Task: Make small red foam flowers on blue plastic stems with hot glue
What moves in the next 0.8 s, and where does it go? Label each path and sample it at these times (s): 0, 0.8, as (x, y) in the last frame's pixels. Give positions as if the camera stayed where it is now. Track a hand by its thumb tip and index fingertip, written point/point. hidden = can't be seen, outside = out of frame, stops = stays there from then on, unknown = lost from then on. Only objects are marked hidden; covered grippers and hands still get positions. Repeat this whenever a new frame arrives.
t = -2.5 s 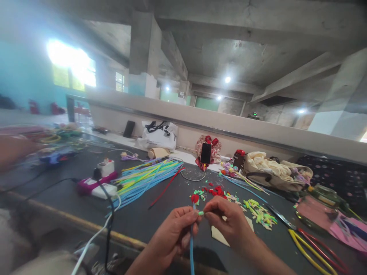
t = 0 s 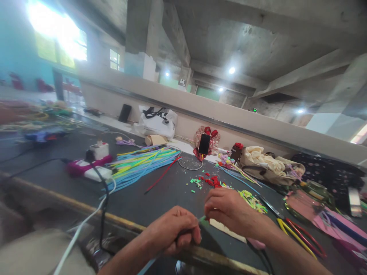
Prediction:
blue stem with red flower: (149, 265) (175, 224)
left hand: (197, 224)/(199, 246) (190, 201)/(191, 218)
right hand: (206, 213)/(206, 220) (221, 211)/(214, 213)

